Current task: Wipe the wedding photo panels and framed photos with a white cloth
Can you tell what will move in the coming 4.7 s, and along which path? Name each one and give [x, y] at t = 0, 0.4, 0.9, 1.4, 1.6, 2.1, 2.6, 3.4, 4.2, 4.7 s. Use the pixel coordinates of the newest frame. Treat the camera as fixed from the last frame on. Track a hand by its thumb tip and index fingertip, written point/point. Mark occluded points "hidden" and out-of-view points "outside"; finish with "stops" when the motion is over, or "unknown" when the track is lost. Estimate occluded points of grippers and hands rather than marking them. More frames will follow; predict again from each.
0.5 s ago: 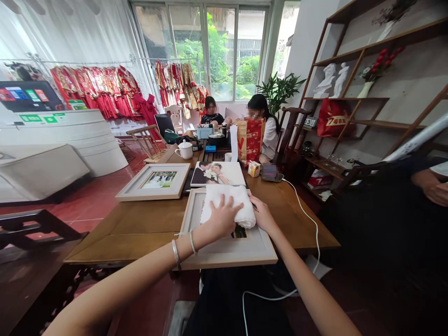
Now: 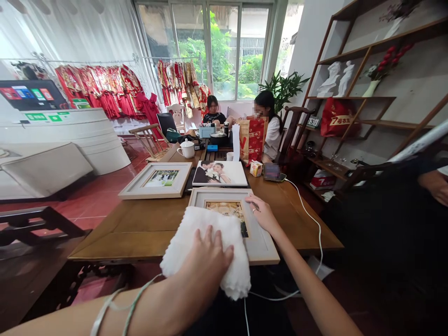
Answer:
white cloth: [208, 250] [196, 208] [192, 221] [197, 257] [220, 247] [220, 205] [196, 211] [193, 212] [188, 231] [183, 225]
left hand: [213, 282]/[231, 248] [192, 223]/[215, 204] [184, 240]/[211, 216] [191, 290]/[218, 241] [221, 274]/[239, 234] [225, 219]/[235, 202] [191, 226]/[212, 208] [187, 232]/[208, 208] [183, 255]/[207, 228] [176, 247]/[197, 219]

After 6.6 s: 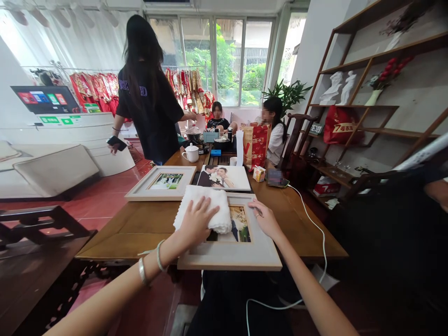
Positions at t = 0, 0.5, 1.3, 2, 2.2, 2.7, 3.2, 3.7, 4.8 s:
white cloth: [204, 210] [209, 215] [210, 232] [234, 211] [236, 220] [199, 256] [217, 211] [221, 228] [226, 207]
left hand: [204, 228]/[219, 208] [217, 236]/[227, 215] [211, 259]/[229, 227] [247, 231]/[252, 211] [250, 244]/[258, 223] [197, 299]/[230, 252] [221, 229]/[236, 209] [225, 248]/[241, 229] [235, 226]/[244, 205]
right hand: [255, 211]/[247, 206] [256, 211]/[247, 206] [256, 211]/[247, 206] [256, 208]/[249, 200] [257, 209]/[251, 197] [254, 211]/[249, 199] [254, 211]/[250, 200] [256, 216]/[243, 205] [254, 213]/[243, 204]

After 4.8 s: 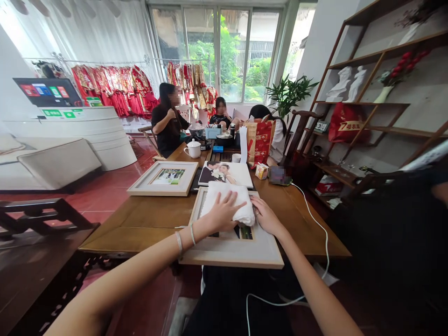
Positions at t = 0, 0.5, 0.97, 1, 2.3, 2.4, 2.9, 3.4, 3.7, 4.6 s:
white cloth: [228, 203] [238, 232] [233, 264] [227, 264] [209, 212] [208, 229] [218, 248] [226, 201] [230, 204] [228, 222]
left hand: [237, 223]/[246, 202] [252, 257]/[266, 235] [242, 289]/[265, 268] [237, 287]/[261, 268] [209, 226]/[228, 212] [208, 248]/[228, 228] [221, 275]/[239, 240] [232, 213]/[242, 193] [235, 220]/[250, 201] [238, 247]/[254, 220]

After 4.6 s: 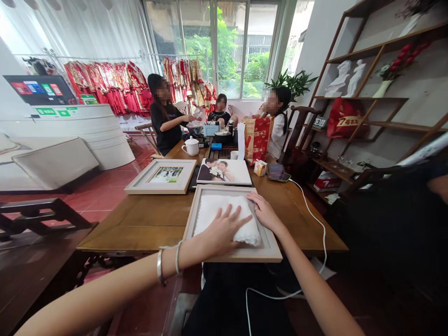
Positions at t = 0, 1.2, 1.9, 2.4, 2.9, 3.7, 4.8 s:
white cloth: [226, 219] [191, 256] [203, 190] [208, 234] [217, 209] [233, 220] [229, 212]
left hand: [236, 244]/[252, 217] [208, 269]/[227, 253] [207, 202]/[222, 188] [209, 260]/[236, 234] [221, 223]/[240, 210] [246, 246]/[259, 226] [235, 222]/[250, 211]

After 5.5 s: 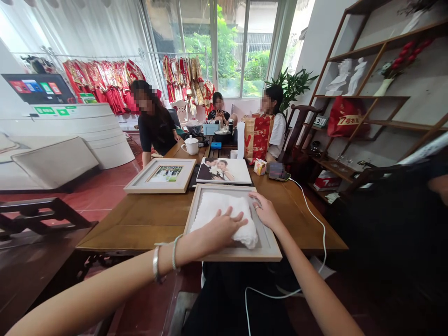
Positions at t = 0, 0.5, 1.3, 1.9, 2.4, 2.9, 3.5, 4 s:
white cloth: [224, 219] [203, 233] [202, 211] [204, 212] [207, 200] [202, 245] [208, 198] [214, 243]
left hand: [230, 237]/[249, 221] [209, 246]/[231, 232] [203, 230]/[222, 215] [207, 234]/[225, 211] [212, 215]/[228, 202] [200, 279]/[229, 238] [216, 210]/[226, 194] [224, 275]/[237, 233]

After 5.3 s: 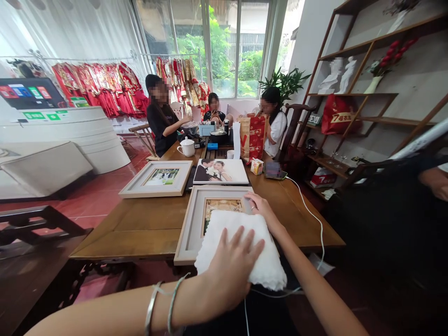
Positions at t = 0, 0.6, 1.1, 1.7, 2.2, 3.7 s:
white cloth: [238, 247] [230, 191] [241, 235] [209, 233] [209, 191] [175, 249]
left hand: [249, 282]/[265, 243] [235, 199]/[249, 194] [254, 256]/[259, 231] [215, 242]/[232, 226] [214, 205]/[228, 190] [157, 279]/[202, 239]

